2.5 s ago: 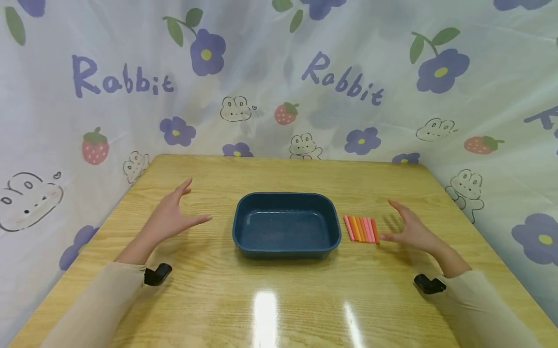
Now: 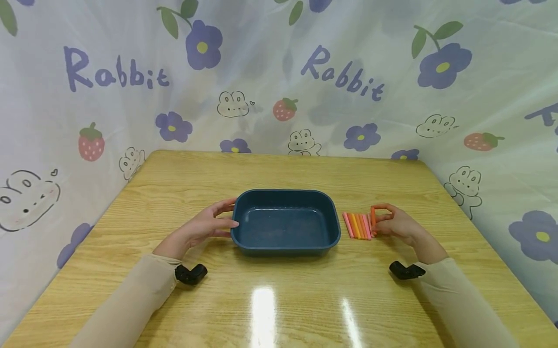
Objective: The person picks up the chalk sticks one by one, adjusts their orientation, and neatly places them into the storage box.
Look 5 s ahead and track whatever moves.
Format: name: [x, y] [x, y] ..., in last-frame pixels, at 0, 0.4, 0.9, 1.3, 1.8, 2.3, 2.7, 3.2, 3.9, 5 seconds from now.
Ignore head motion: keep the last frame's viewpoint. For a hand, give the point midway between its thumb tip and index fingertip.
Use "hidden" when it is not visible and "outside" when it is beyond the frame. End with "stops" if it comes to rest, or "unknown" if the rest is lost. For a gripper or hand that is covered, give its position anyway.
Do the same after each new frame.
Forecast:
orange chalk stick: [373, 219] [368, 209] [355, 204] [345, 201] [330, 197] [312, 195] [297, 194] [280, 193] [258, 208] [249, 221]
right hand: [366, 216] [362, 206] [349, 201] [339, 197] [325, 192] [305, 190] [288, 190] [270, 192] [247, 210] [242, 217]

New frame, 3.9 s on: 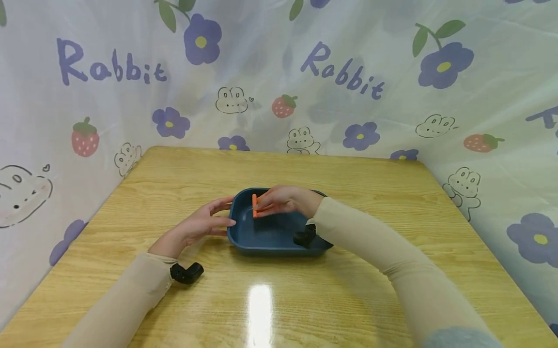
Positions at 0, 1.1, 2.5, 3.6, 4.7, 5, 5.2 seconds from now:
orange chalk stick: [255, 206] [246, 219] [254, 220] stops
right hand: [244, 207] [239, 214] [263, 205] [304, 216] [343, 213] [350, 214] [354, 214]

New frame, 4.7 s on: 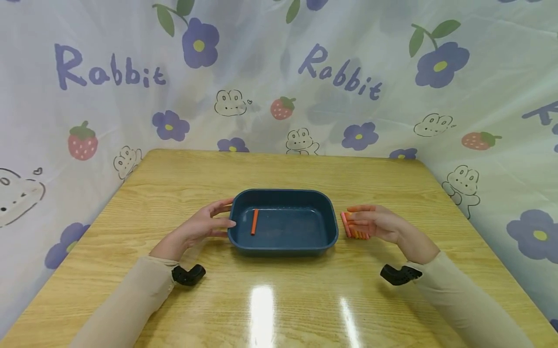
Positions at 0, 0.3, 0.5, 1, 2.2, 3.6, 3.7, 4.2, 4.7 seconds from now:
light salmon-pink chalk stick: hidden hidden hidden [368, 225] [369, 221] [344, 199] [340, 198] [323, 195] [309, 194]
right hand: [343, 214] [350, 214] [354, 214] [361, 216] [360, 215] [338, 193] [335, 192] [317, 190] [301, 190]

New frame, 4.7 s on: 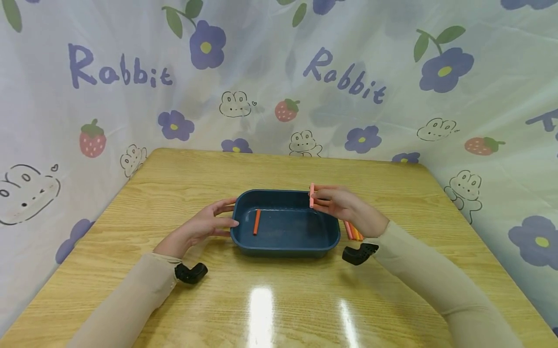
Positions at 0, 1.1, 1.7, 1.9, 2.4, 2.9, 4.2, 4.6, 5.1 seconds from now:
light salmon-pink chalk stick: [312, 195] [280, 195] [267, 210] [266, 215] [259, 220] stops
right hand: [304, 191] [270, 193] [258, 209] [256, 214] [253, 219] [253, 210] [308, 207] [326, 209] [343, 214]

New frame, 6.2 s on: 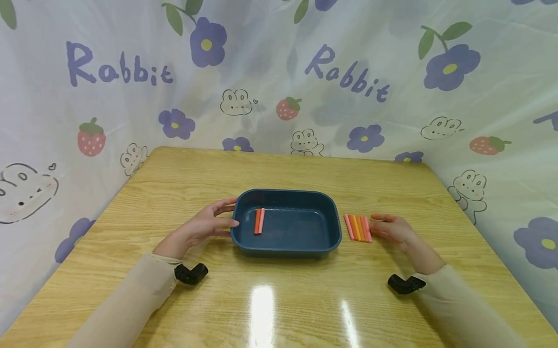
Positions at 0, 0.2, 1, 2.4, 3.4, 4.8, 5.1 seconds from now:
bright pink chalk stick: [368, 229] [368, 229] [368, 230] [350, 205] [315, 194] [270, 209] [267, 216]
right hand: [365, 221] [361, 223] [359, 222] [346, 200] [310, 188] [260, 208] [258, 216]

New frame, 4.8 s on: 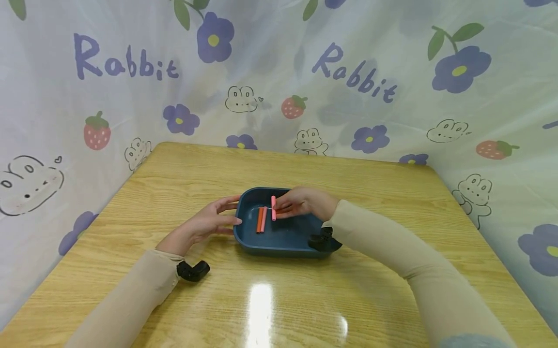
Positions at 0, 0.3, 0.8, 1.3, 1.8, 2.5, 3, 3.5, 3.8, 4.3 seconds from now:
bright pink chalk stick: [274, 208] [271, 215] [266, 220] stops
right hand: [263, 207] [261, 215] [259, 217] [260, 205] [270, 201] [307, 210] [330, 216] [347, 219] [355, 220] [360, 221]

